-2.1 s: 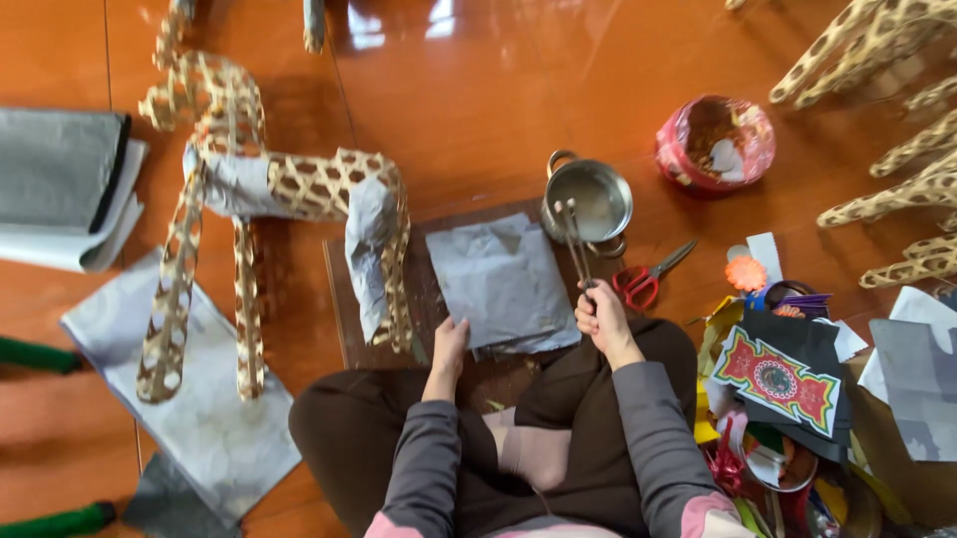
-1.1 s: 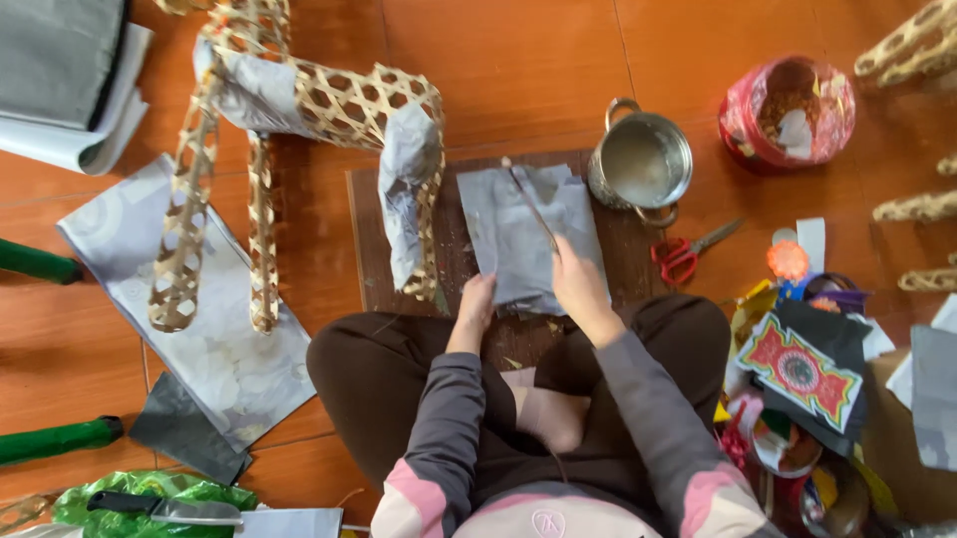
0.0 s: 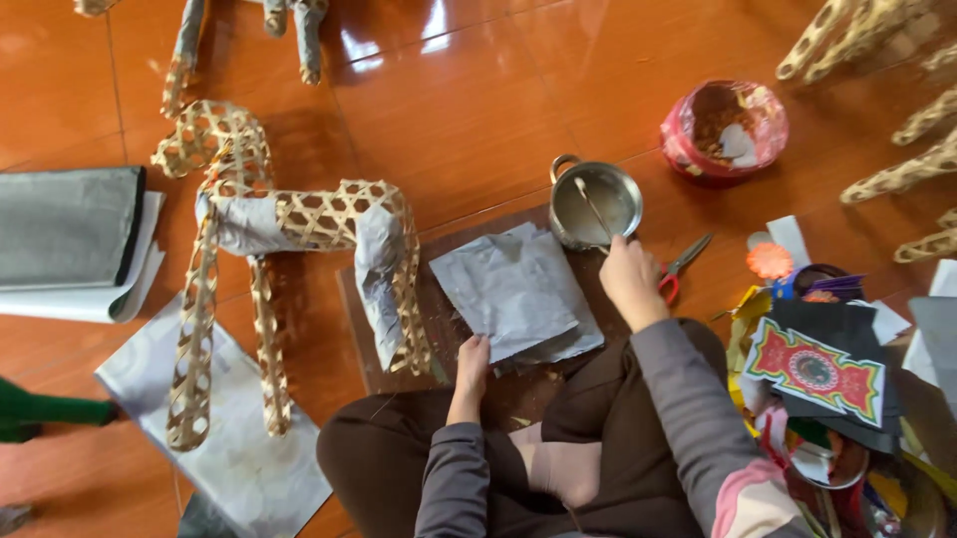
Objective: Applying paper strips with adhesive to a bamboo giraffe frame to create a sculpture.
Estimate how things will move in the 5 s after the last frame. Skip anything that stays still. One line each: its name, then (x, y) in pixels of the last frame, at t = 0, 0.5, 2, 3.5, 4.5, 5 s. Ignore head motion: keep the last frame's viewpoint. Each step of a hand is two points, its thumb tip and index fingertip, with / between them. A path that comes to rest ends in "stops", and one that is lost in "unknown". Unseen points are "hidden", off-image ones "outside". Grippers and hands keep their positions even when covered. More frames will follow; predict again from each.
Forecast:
woven bamboo giraffe frame: (299, 220) (299, 220) (299, 220) (299, 220) (338, 181) (377, 199)
glue applicator sticks: (598, 214) (582, 239) (478, 258) (609, 238) stops
grey paper sheet: (505, 291) (499, 288) (504, 292) (501, 286) (609, 330) (612, 420)
left hand: (485, 334)/(492, 337) (476, 323)/(483, 326) (489, 358)/(490, 341) (488, 331)/(493, 328) (252, 312)/(261, 304) (465, 314)/(445, 304)
right hand: (614, 256)/(613, 252) (597, 279)/(590, 264) (515, 317)/(502, 291) (542, 320)/(536, 282) (664, 332)/(657, 320) (623, 382)/(620, 387)

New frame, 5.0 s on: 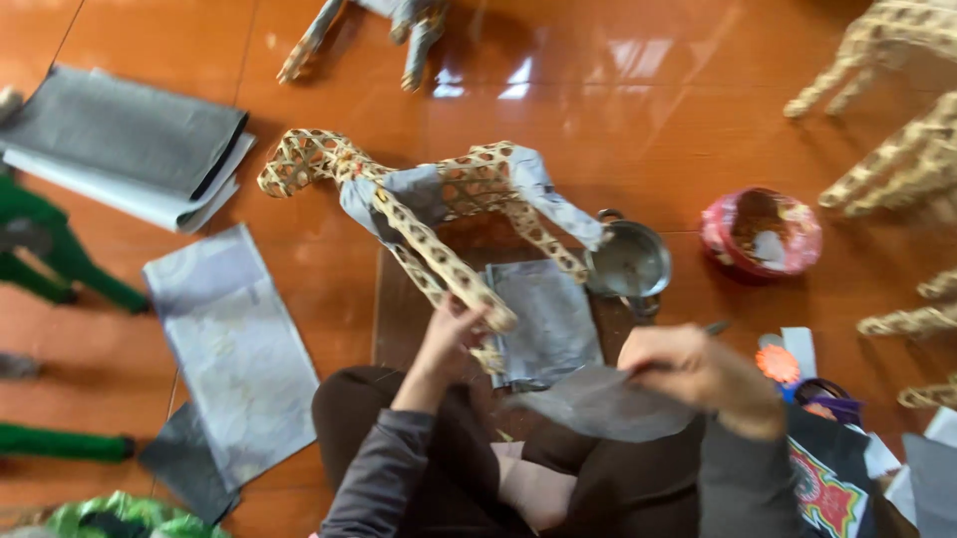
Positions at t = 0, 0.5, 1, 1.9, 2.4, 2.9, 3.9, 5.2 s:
woven bamboo giraffe frame: (446, 187) (398, 190) (415, 193) (417, 203) (423, 208) (423, 213) (425, 207) (431, 211)
grey paper sheet: (606, 403) (420, 326) (429, 285) (418, 299) (420, 300) (416, 291) (385, 261) (372, 245)
left hand: (494, 301)/(476, 290) (324, 285)/(330, 279) (368, 228)/(358, 210) (345, 232)/(326, 216) (381, 240)/(345, 231) (372, 241)/(336, 235) (353, 268)/(366, 272) (350, 267)/(371, 261)
right hand: (624, 374)/(621, 377) (372, 233)/(377, 237) (362, 212)/(375, 213) (381, 279)/(380, 254) (370, 280)/(383, 248) (421, 275)/(431, 287) (370, 274)/(383, 263) (331, 263)/(353, 230)

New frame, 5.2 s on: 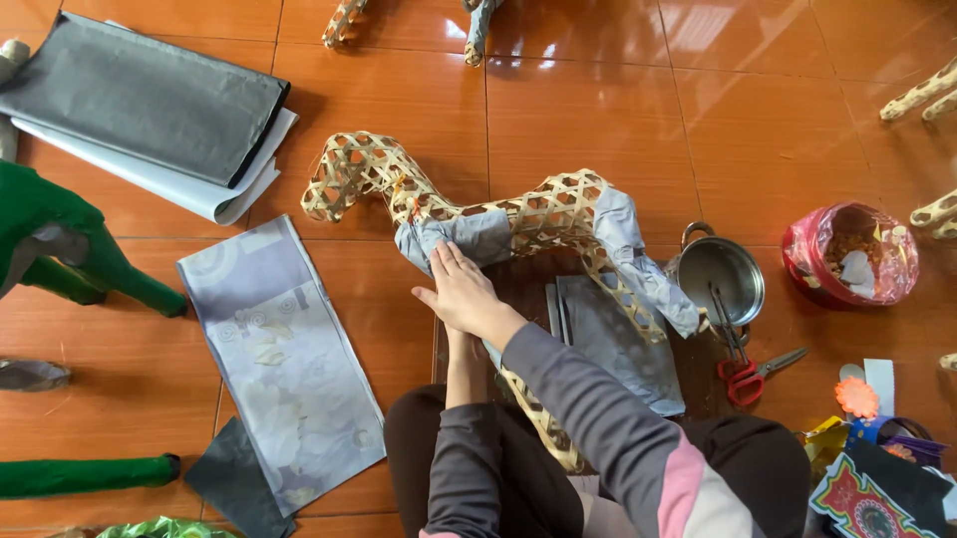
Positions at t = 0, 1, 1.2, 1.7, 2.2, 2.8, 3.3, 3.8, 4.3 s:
woven bamboo giraffe frame: (511, 226) (502, 202) (500, 187) (395, 160) (389, 216) stops
glue applicator sticks: (725, 321) (725, 321) (725, 321) (725, 321) (725, 321) (725, 321) (725, 321) (733, 309) (695, 347)
grey paper sheet: (441, 262) (457, 233) (469, 195) (533, 255) (508, 287) (495, 285) stops
grey paper sheet: (621, 341) (621, 341) (621, 341) (621, 341) (621, 341) (623, 350) (601, 351) (588, 335) (579, 327)
left hand: (426, 294)/(448, 286) (535, 360)/(491, 349) (542, 374)/(529, 360) (559, 352)/(545, 317) (517, 362)/(530, 351) (559, 383)/(561, 381) (553, 378)/(548, 374) (551, 367)/(551, 365) (554, 364)/(543, 364)
right hand: (412, 296)/(433, 253) (599, 364)/(564, 342) (641, 375)/(594, 319) (660, 410)/(641, 404) (613, 404)/(622, 388) (586, 422)/(602, 404) (576, 417)/(576, 407) (747, 352)/(748, 343) (709, 395)/(697, 375)

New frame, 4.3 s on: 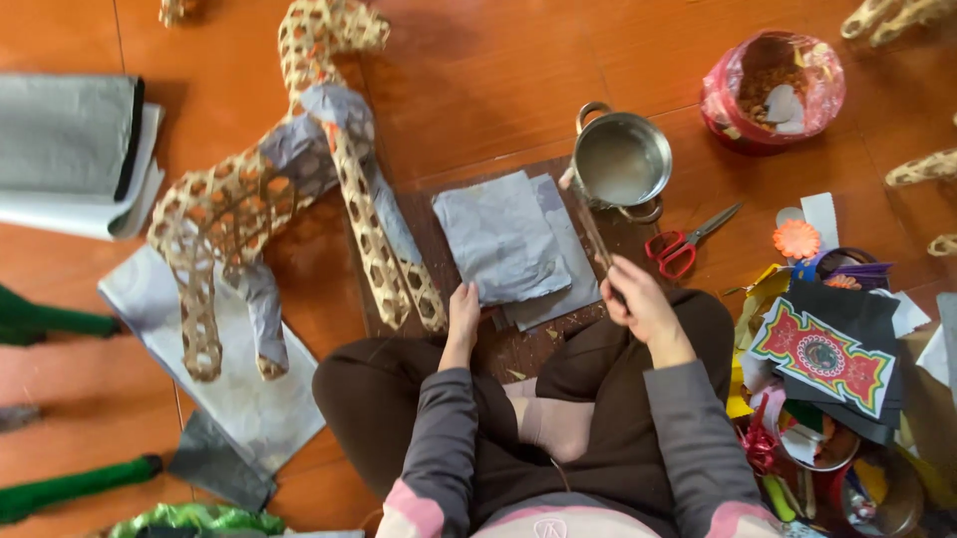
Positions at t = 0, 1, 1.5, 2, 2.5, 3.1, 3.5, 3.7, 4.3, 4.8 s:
glue applicator sticks: (589, 227) (548, 312) (533, 205) (603, 195) (598, 202) (512, 227) (500, 272) (514, 332) (526, 203) (636, 184)
left hand: (473, 282)/(470, 284) (466, 288)/(471, 291) (477, 291)/(481, 298) (484, 283)/(465, 283) (483, 288)/(480, 295) (469, 288)/(471, 292) (471, 286)/(474, 287) (474, 290)/(480, 292) (480, 291)/(482, 292) (495, 278)/(502, 281)
right hand: (607, 270)/(598, 254) (588, 349)/(578, 330) (557, 259)/(553, 236) (612, 233)/(613, 216) (604, 248)/(593, 237) (539, 286)/(528, 255) (540, 313)/(526, 286) (554, 375)/(537, 346) (554, 245)/(549, 224) (609, 231)/(623, 224)

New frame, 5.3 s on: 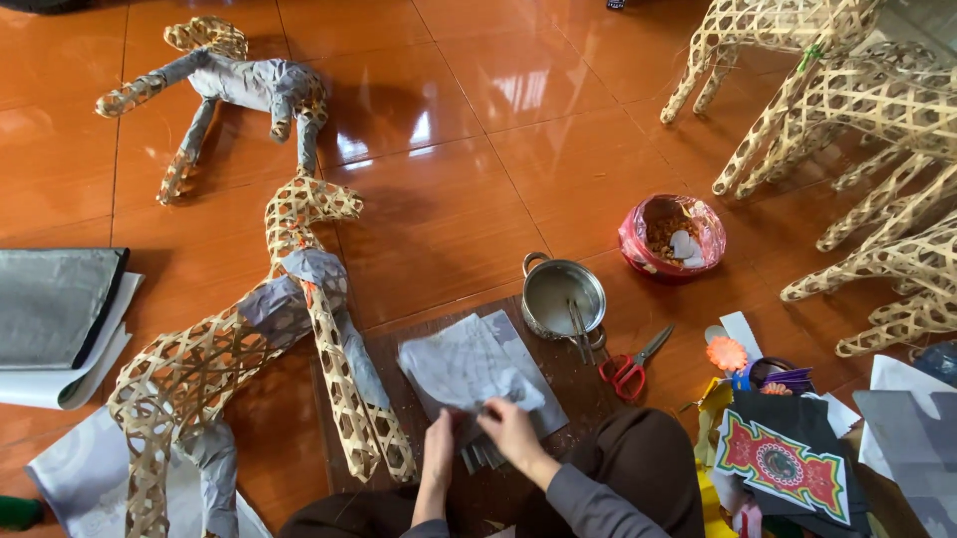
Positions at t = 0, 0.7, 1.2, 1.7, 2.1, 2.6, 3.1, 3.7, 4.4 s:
woven bamboo giraffe frame: (242, 335) (242, 335) (261, 343) (283, 339) (291, 337) (291, 337) (289, 338) (284, 340) (279, 334)
grey paper sheet: (467, 368) (558, 301) (476, 470) (377, 397) (360, 361) (361, 360) (360, 355) (374, 363) (386, 346)
left hand: (447, 410)/(469, 412) (464, 389)/(448, 374) (367, 367)/(377, 365) (249, 411)/(315, 382) (293, 385)/(301, 385) (319, 387)/(320, 396) (320, 369)/(309, 356) (381, 315)/(346, 292) (360, 299)/(332, 291)
right hand: (481, 416)/(475, 410) (574, 342)/(569, 336) (531, 421)/(520, 437) (350, 294)/(370, 308) (340, 269)/(358, 276) (337, 292)/(350, 288) (345, 319)/(365, 278) (360, 354)/(362, 328) (387, 324)/(384, 330)

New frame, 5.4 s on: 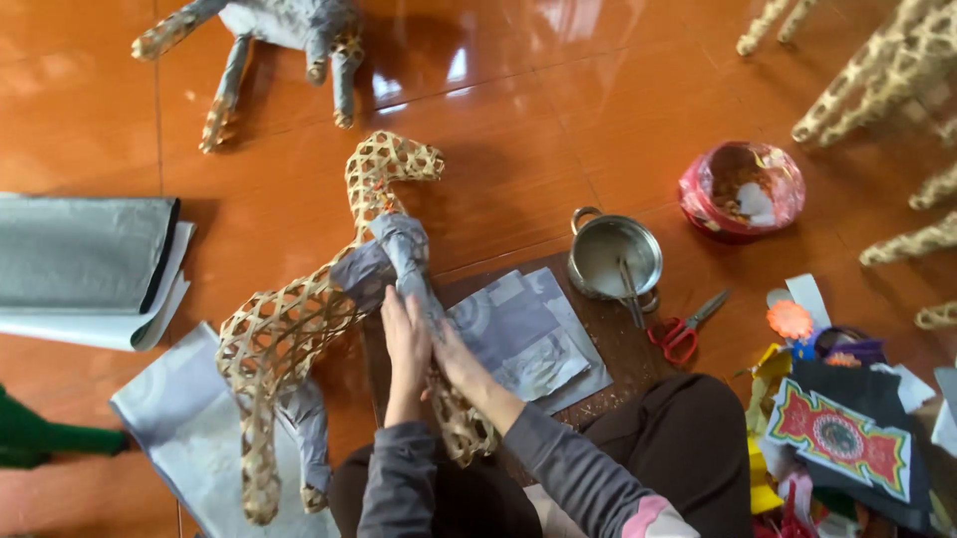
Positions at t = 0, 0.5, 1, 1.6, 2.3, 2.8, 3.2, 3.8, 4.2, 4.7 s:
woven bamboo giraffe frame: (329, 296) (329, 297) (330, 293) (330, 293) (330, 293) (330, 293) (332, 295) (317, 283) (304, 281) (304, 281)
glue applicator sticks: (630, 293) (630, 293) (634, 267) (584, 302) (436, 338) (442, 347) (565, 302) (601, 288) (624, 269) (609, 292)
grey paper sheet: (419, 291) (425, 318) (419, 304) (414, 297) (412, 296) (415, 299) (415, 298) (386, 279) (378, 287) (378, 287)
left hand: (415, 301)/(389, 290) (411, 297)/(405, 303) (377, 314)/(374, 311) (399, 289)/(394, 291) (395, 288)/(384, 284) (393, 294)/(392, 294) (411, 301)/(424, 304) (399, 307)/(416, 295) (497, 390)/(491, 396) (507, 398)/(488, 399)
right hand: (425, 330)/(434, 306) (456, 328)/(459, 334) (655, 287)/(657, 287) (600, 342)/(590, 337) (468, 370)/(452, 368) (492, 383)/(473, 382) (597, 350)/(581, 342) (623, 340)/(617, 329) (645, 298)/(644, 293) (626, 331)/(617, 322)

